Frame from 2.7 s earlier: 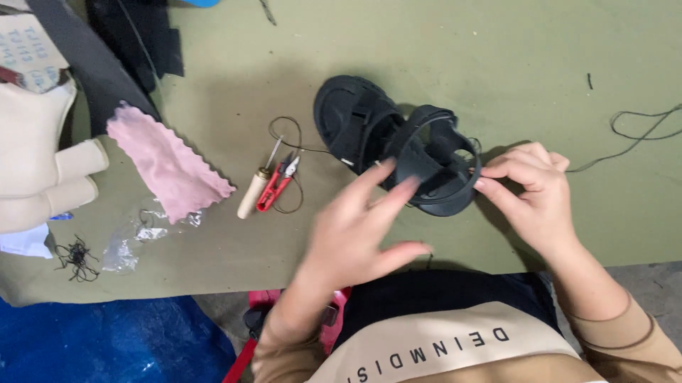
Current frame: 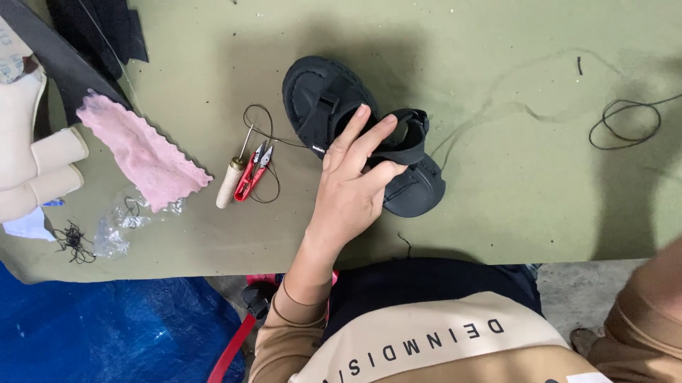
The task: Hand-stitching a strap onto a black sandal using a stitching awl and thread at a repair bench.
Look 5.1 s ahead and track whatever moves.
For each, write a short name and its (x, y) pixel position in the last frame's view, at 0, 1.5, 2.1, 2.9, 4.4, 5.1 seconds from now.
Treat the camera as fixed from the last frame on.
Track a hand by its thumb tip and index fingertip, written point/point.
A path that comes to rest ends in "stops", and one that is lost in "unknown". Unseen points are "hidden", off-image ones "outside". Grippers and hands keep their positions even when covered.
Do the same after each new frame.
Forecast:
long black thread: (554, 59) (527, 66) (529, 70) (527, 74) (533, 75) (533, 73)
left hand: (380, 159)/(399, 176) (389, 157)/(389, 172) (379, 189)/(397, 183) (401, 176)/(403, 176) (425, 152)/(423, 167) (430, 141)/(433, 165)
right hand: (593, 165)/(595, 163) (444, 138)/(459, 161) (468, 181)/(478, 182) (432, 171)/(450, 182) (461, 160)/(473, 167) (459, 156)/(463, 163)

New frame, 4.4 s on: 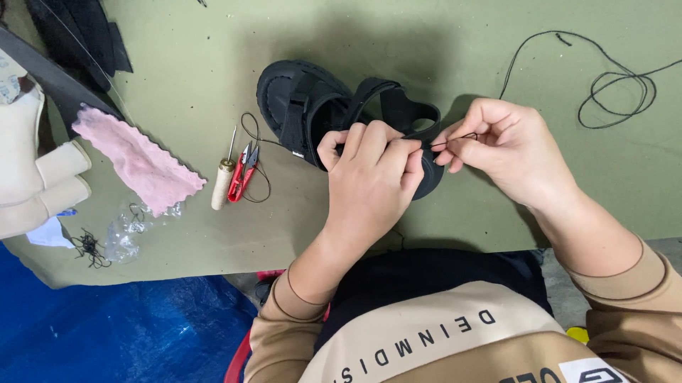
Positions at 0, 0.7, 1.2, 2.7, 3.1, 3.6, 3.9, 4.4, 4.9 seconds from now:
left hand: (409, 140)/(408, 155) (412, 127)/(417, 153) (401, 136)/(411, 158) (400, 138)/(403, 148) (409, 136)/(406, 156) (420, 148)/(413, 160) (413, 149)/(416, 151) (407, 153)/(409, 151) (383, 152)/(387, 153)
right hand: (451, 145)/(463, 151) (448, 141)/(452, 148) (443, 138)/(446, 145) (460, 154)/(465, 159) (455, 133)/(468, 141) (449, 129)/(456, 137) (436, 132)/(433, 150) (432, 150)/(432, 147) (432, 147)/(426, 144)

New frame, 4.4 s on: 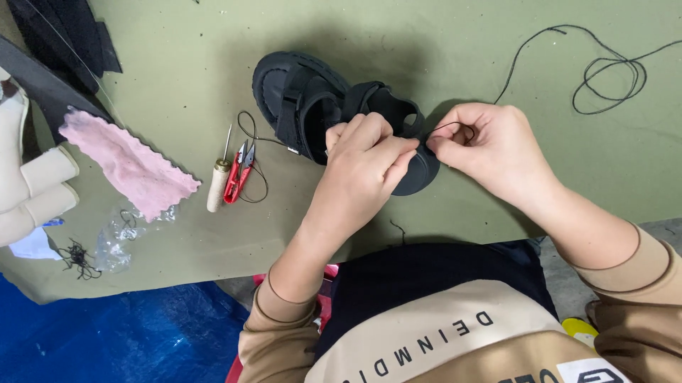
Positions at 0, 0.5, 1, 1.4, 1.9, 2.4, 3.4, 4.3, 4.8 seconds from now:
long black thread: (522, 47) (525, 47) (525, 48) (525, 47) (527, 47) (527, 48) (515, 76) (513, 84) (514, 61)
left hand: (412, 148)/(414, 146) (388, 147)/(392, 149) (388, 146)/(391, 150) (389, 146)/(392, 150) (391, 145)/(394, 150) (391, 146)/(393, 148) (385, 186)/(383, 194) (331, 202)/(328, 203) (328, 196)/(328, 196)
right hand: (436, 145)/(435, 141) (435, 141)/(430, 139) (435, 138)/(428, 138) (441, 155)/(439, 150) (449, 138)/(439, 143) (470, 120)/(447, 136) (408, 178)/(443, 154) (417, 172)/(445, 159) (417, 164)/(445, 161)

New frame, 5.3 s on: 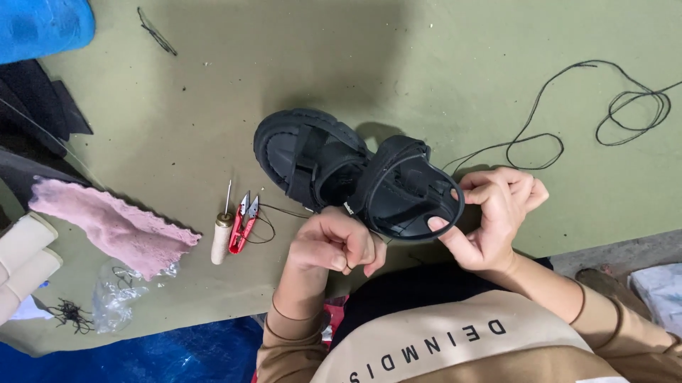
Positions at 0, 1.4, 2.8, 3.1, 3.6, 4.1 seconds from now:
black sandal: (357, 174) (366, 218) (374, 184) (367, 180) (363, 184) (356, 173)
long black thread: (536, 104) (538, 126) (539, 120) (539, 120) (539, 120) (532, 112)
left hand: (342, 269)/(351, 271) (332, 297)/(350, 282) (406, 250)/(399, 238) (404, 273)/(408, 258) (397, 278)/(388, 294) (446, 326)/(440, 337)
right hand: (428, 220)/(456, 204) (442, 263)/(448, 233) (461, 218)/(440, 212) (455, 235)/(443, 244) (410, 223)/(401, 236) (399, 204)/(426, 223)

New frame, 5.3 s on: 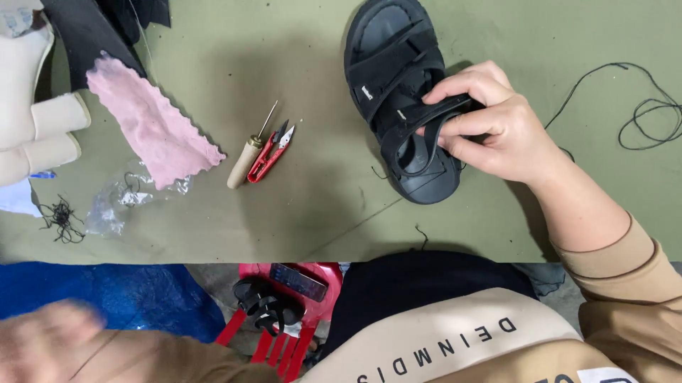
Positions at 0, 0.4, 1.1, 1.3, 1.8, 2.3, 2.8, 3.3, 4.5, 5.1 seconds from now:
black sandal: (403, 98) (403, 104) (407, 98) (406, 93) (408, 89) (409, 88) (406, 92) (396, 102) (388, 113) (395, 126)
wooden-handled stitching awl: (252, 148) (252, 148) (219, 151) (333, 218) (382, 195) (382, 193) (383, 196) (386, 197) (395, 209) (400, 204)
right hand: (434, 132)/(436, 146) (445, 138)/(434, 153) (456, 139)/(435, 163) (449, 135)/(429, 157) (451, 134)/(431, 146) (453, 133)/(430, 145) (449, 135)/(431, 145) (452, 154)/(430, 144) (447, 158)/(431, 155) (456, 218)/(464, 192)

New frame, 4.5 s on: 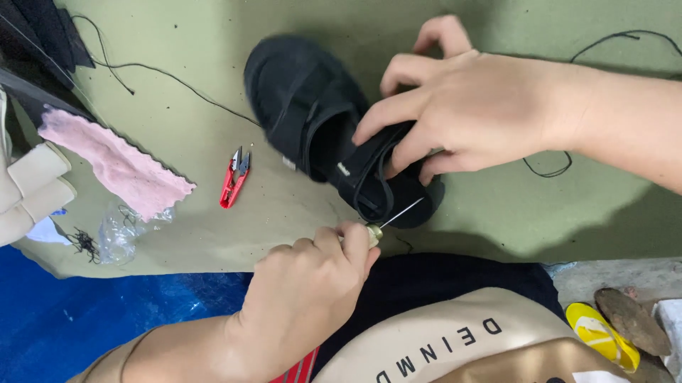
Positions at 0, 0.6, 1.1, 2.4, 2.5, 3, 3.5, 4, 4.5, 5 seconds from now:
black sandal: (341, 132) (352, 146) (352, 141) (362, 129) (359, 126) (352, 131) (354, 144) (359, 171) (362, 171) (359, 152)
wooden-handled stitching awl: (371, 234) (378, 233) (382, 234) (369, 222) (370, 226) (386, 228) (390, 219) (391, 215) (401, 216) (417, 210)
left hand: (377, 249)/(337, 245) (383, 249)/(344, 256) (388, 250)/(359, 249) (368, 246)/(350, 227) (364, 251)/(359, 214) (380, 244)/(358, 217) (389, 235)/(363, 213) (385, 232)/(364, 234) (402, 238)/(376, 212) (426, 226)/(385, 199)
right hand: (419, 177)/(400, 176) (441, 240)/(448, 209) (455, 260)/(452, 207) (396, 169)/(326, 140) (392, 169)/(342, 133) (362, 152)/(327, 133) (363, 140)/(317, 151) (447, 205)/(449, 179) (420, 204)/(475, 158) (425, 195)/(474, 153)

